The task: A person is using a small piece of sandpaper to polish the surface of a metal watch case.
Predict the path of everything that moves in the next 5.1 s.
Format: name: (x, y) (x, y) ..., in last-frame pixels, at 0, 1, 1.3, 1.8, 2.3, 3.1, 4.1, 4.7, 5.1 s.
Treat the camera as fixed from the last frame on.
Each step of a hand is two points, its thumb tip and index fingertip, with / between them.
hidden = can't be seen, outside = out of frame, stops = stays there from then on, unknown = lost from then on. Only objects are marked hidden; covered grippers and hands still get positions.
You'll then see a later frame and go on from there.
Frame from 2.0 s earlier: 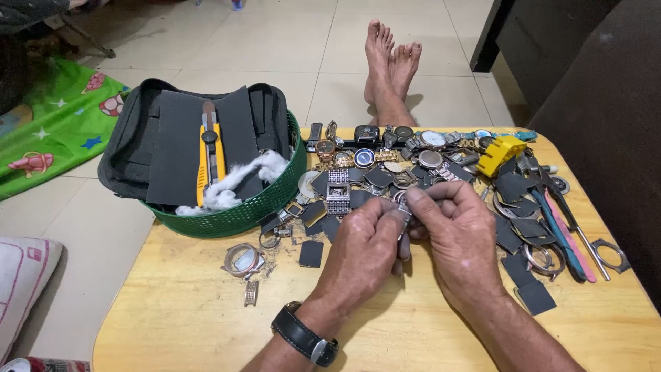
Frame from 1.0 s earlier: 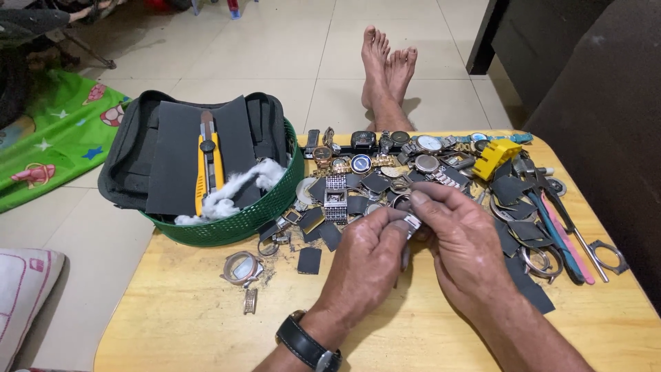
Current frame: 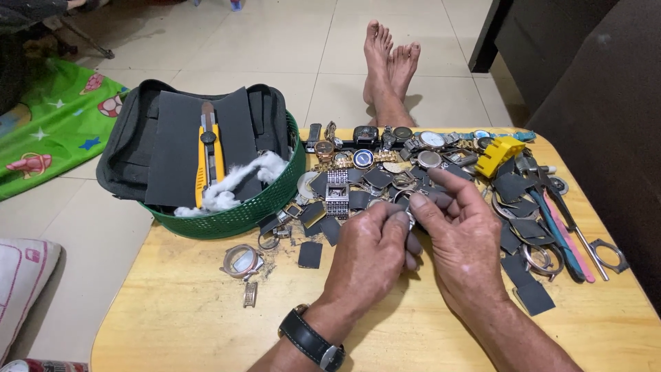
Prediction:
left hand: (407, 220)/(418, 226) (407, 221)/(414, 235) (416, 238)/(419, 227) (412, 234)/(412, 238) (410, 233)/(410, 238) (409, 234)/(413, 234) (406, 235)/(413, 230) (402, 227)/(406, 228) (403, 217)/(400, 227)
right hand: (417, 208)/(430, 172) (424, 199)/(431, 182) (416, 203)/(423, 180) (409, 213)/(416, 189) (416, 205)/(423, 189) (413, 212)/(418, 194) (403, 218)/(402, 212) (412, 218)/(417, 187) (417, 213)/(417, 189)

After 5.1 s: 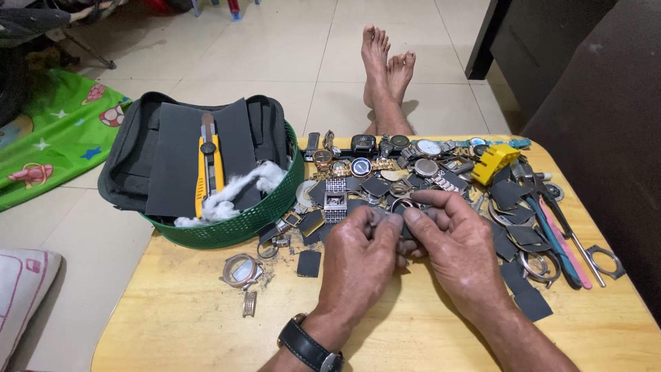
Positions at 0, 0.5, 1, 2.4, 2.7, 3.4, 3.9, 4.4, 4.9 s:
silver watch case with metal link band: (401, 211) (396, 216) (388, 216) (395, 225) (402, 219) (403, 219) (404, 215) (393, 217) (394, 214)
small dark sandpaper piece: (412, 223) (424, 204) (400, 221) (404, 216) (413, 212) (410, 216) (414, 210) stops
left hand: (400, 226)/(396, 235) (384, 213)/(387, 220) (379, 213)/(384, 217) (398, 217)/(402, 242) (399, 230)/(415, 233) (399, 226)/(411, 238) (404, 231)/(417, 236) (400, 235)/(411, 241) (401, 242)/(410, 242)
right hand: (413, 221)/(413, 197) (437, 205)/(440, 187) (398, 229)/(398, 211) (405, 221)/(399, 198) (416, 217)/(420, 193) (411, 214)/(409, 197) (417, 208)/(420, 189) (402, 222)/(402, 187) (403, 223)/(404, 188)

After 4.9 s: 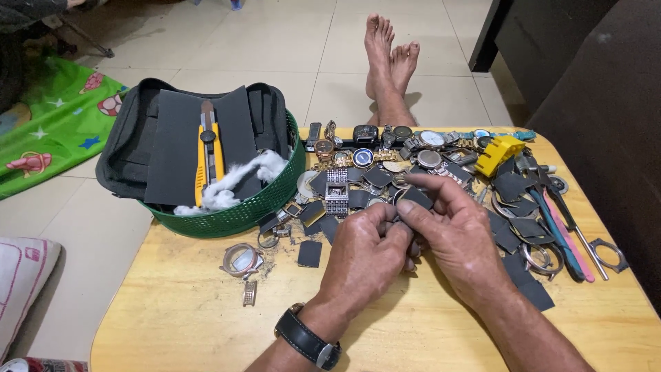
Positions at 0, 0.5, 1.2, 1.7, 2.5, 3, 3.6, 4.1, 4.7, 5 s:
small dark sandpaper piece: (416, 198) (419, 195) (416, 207) (412, 205) (430, 201) (429, 206) (432, 208) (417, 213) (426, 204) (418, 210)
right hand: (406, 212)/(408, 178) (415, 203)/(424, 174) (404, 216)/(404, 204) (399, 216)/(400, 188) (420, 207)/(441, 178) (414, 215)/(427, 175) (440, 194)/(445, 187) (404, 215)/(401, 208) (419, 209)/(433, 187) (421, 208)/(427, 192)

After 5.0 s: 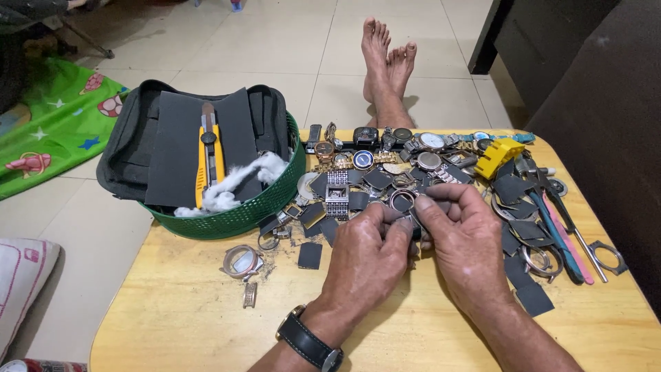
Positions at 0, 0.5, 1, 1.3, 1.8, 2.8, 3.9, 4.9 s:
silver watch case with metal link band: (402, 202) (401, 199) (403, 200) (405, 202) (402, 201) (391, 210) (385, 215) (395, 206)
small dark sandpaper piece: (419, 211) (414, 210) (416, 208) (417, 209) (406, 213) (408, 220) (406, 227) (403, 221)
left hand: (406, 228)/(408, 234) (402, 225)/(408, 224) (402, 228)/(410, 223) (403, 228)/(409, 224) (406, 234)/(416, 226) (381, 211)/(386, 201) (365, 202)/(369, 191) (392, 215)/(397, 218)
right hand: (422, 209)/(428, 193) (411, 218)/(415, 195) (415, 213)/(419, 195) (420, 210)/(423, 190) (399, 220)/(407, 197) (410, 224)/(411, 197) (407, 231)/(401, 203) (406, 222)/(407, 209)

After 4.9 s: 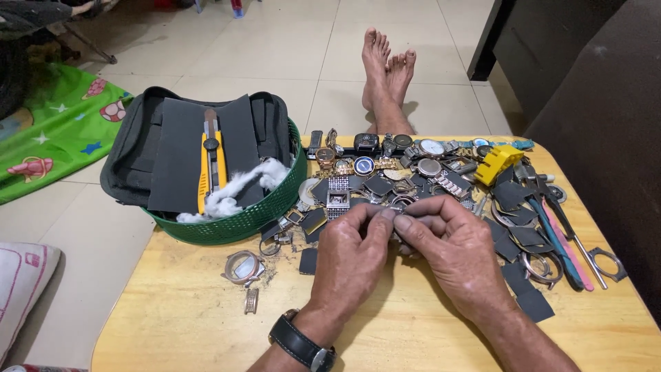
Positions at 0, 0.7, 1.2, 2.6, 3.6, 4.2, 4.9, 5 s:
silver watch case with metal link band: (393, 212) (384, 210) (386, 210) (404, 212) (370, 210) (392, 211) (408, 220) (404, 207)
small dark sandpaper piece: (402, 226) (392, 226) (392, 226) (419, 207) (394, 223) (401, 223) (408, 213) (403, 222)
left hand: (390, 221)/(395, 223) (381, 212)/(388, 222) (379, 213)/(386, 219) (399, 231)/(408, 223) (371, 209)/(379, 203) (389, 222)/(398, 201) (402, 235)/(399, 206) (394, 233)/(390, 203)
right hand: (404, 228)/(406, 215) (395, 221)/(397, 213) (396, 223)/(399, 212) (422, 207)/(427, 196) (404, 221)/(401, 203) (407, 213)/(402, 203) (419, 211)/(427, 192) (408, 221)/(417, 191)

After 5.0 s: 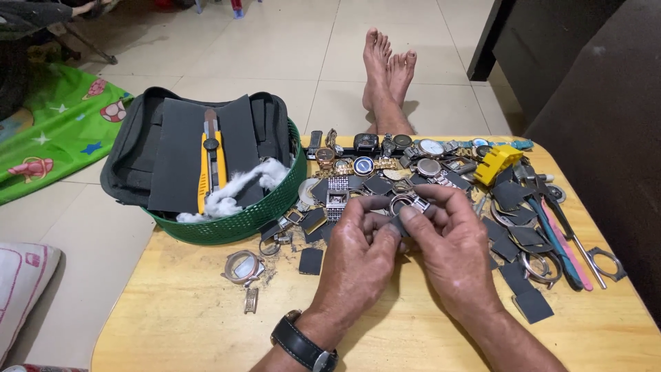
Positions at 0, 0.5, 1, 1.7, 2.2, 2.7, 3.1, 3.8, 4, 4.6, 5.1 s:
small dark sandpaper piece: (402, 222) (404, 221) (419, 211) (418, 203) (422, 202) (411, 215) (424, 201) (418, 198) (407, 213) (410, 208) (418, 202)
left hand: (392, 233)/(389, 203) (389, 215)/(398, 218) (404, 238)/(409, 229) (399, 237)/(402, 244) (398, 230)/(404, 239) (396, 221)/(411, 230) (404, 227)/(414, 240) (398, 231)/(403, 238) (390, 221)/(399, 226) (401, 232)/(406, 237) (412, 236)/(417, 243)
right hand: (407, 221)/(415, 191) (410, 215)/(404, 196) (422, 210)/(421, 189) (415, 208)/(418, 194) (420, 206)/(428, 187) (406, 220)/(422, 184) (422, 203)/(431, 192) (415, 201)/(424, 187) (407, 211)/(418, 182) (407, 207)/(420, 182) (420, 203)/(421, 191)

